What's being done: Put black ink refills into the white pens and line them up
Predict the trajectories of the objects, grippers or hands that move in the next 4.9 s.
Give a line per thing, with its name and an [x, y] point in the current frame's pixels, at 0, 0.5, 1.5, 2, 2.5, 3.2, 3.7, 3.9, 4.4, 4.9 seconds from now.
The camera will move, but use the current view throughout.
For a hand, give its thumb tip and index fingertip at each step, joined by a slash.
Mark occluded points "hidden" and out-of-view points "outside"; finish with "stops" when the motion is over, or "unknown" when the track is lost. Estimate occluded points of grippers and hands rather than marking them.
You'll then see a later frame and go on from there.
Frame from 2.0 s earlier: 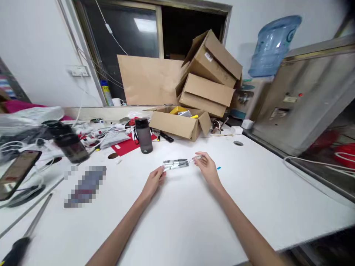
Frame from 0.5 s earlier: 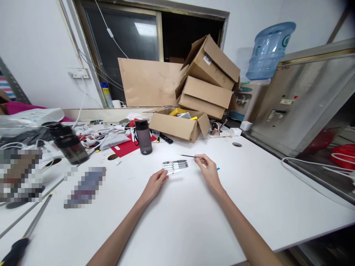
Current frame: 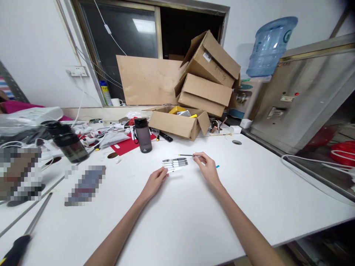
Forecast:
left hand: [169, 169]/[166, 177] [169, 169]/[167, 177] [169, 168]/[166, 177] [169, 169]/[168, 176] [168, 169]/[168, 176] [169, 169]/[168, 176] [168, 169]/[168, 177] [168, 169]/[168, 176] [165, 165]/[166, 174] [164, 164]/[165, 173]
right hand: [196, 157]/[193, 156] [196, 157]/[193, 156] [195, 157]/[193, 157] [196, 157]/[194, 156] [196, 157]/[194, 156] [195, 157]/[194, 156] [199, 154]/[197, 158] [201, 153]/[198, 159] [202, 153]/[199, 161] [200, 153]/[197, 163]

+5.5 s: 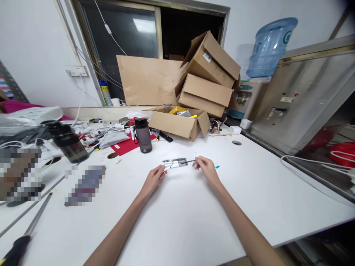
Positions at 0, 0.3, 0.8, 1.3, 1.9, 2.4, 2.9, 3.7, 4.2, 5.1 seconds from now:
white pen with grey grip: [172, 166] [174, 169] [172, 167] [171, 166] [172, 166] [174, 169] [176, 171] [177, 170] stops
right hand: [195, 157]/[194, 165] [190, 164]/[189, 170] [192, 162]/[189, 163] [196, 158]/[194, 158] [195, 158]/[193, 159] [187, 166]/[185, 165] [187, 165]/[189, 174] [188, 166]/[185, 166] stops

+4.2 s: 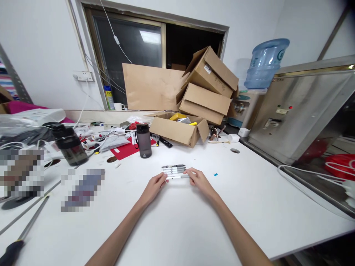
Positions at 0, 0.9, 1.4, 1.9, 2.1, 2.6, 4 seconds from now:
white pen with grey grip: [177, 177] [179, 176] [171, 177] [173, 183] [181, 181] [188, 174] [194, 175]
left hand: [168, 174]/[167, 183] [170, 176]/[170, 182] [170, 174]/[173, 174] [177, 181]/[178, 184] [170, 174]/[175, 178] [167, 174]/[170, 177] [167, 179]/[170, 181]
right hand: [188, 171]/[184, 174] [189, 171]/[185, 173] [178, 183]/[175, 182] [181, 174]/[179, 173] [188, 168]/[187, 163] [198, 161]/[200, 160] [201, 159]/[202, 159]

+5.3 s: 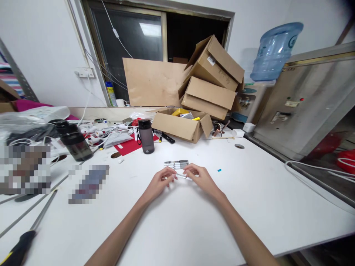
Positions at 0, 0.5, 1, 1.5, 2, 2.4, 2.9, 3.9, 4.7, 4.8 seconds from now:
white pen with grey grip: [183, 176] [180, 178] [179, 194] stops
white pen with grey grip: [176, 168] [176, 168] [176, 168] [176, 168] [176, 168] [176, 168] [183, 169] [183, 177] [182, 174] [181, 170]
left hand: [176, 175]/[177, 175] [170, 179]/[170, 181] [168, 197]/[169, 194] [168, 191]/[169, 190] [163, 169]/[164, 169] [164, 170]/[165, 170] [169, 174]/[172, 163] [180, 181]/[182, 178] [175, 172]/[175, 179] [172, 170]/[173, 177]
right hand: [187, 172]/[184, 172] [192, 176]/[189, 174] [192, 194]/[187, 192] [190, 185]/[187, 187] [192, 175]/[190, 167] [192, 173]/[189, 167] [195, 175]/[191, 170] [197, 178]/[189, 172] [188, 176]/[187, 171] [188, 173]/[188, 173]

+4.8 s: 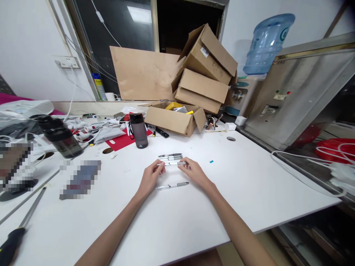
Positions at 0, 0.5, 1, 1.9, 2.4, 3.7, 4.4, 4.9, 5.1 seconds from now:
right hand: [181, 166]/[181, 166] [183, 163]/[182, 166] [180, 166]/[177, 163] [181, 164]/[179, 161] [182, 162]/[181, 158] [193, 153]/[192, 152] [187, 160]/[186, 164] [186, 159]/[185, 164] [190, 156]/[189, 160]

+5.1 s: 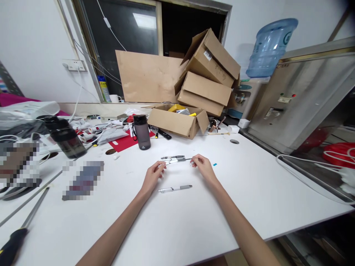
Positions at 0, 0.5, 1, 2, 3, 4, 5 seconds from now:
black ink refill: [186, 160] [188, 151] [187, 152] [187, 154] [192, 151] [192, 157] [185, 161]
right hand: [193, 158]/[192, 162] [197, 154]/[196, 153] [197, 154]/[196, 153] [196, 154]/[195, 153] [201, 150]/[199, 156] [200, 151]/[199, 162] [194, 154]/[188, 166]

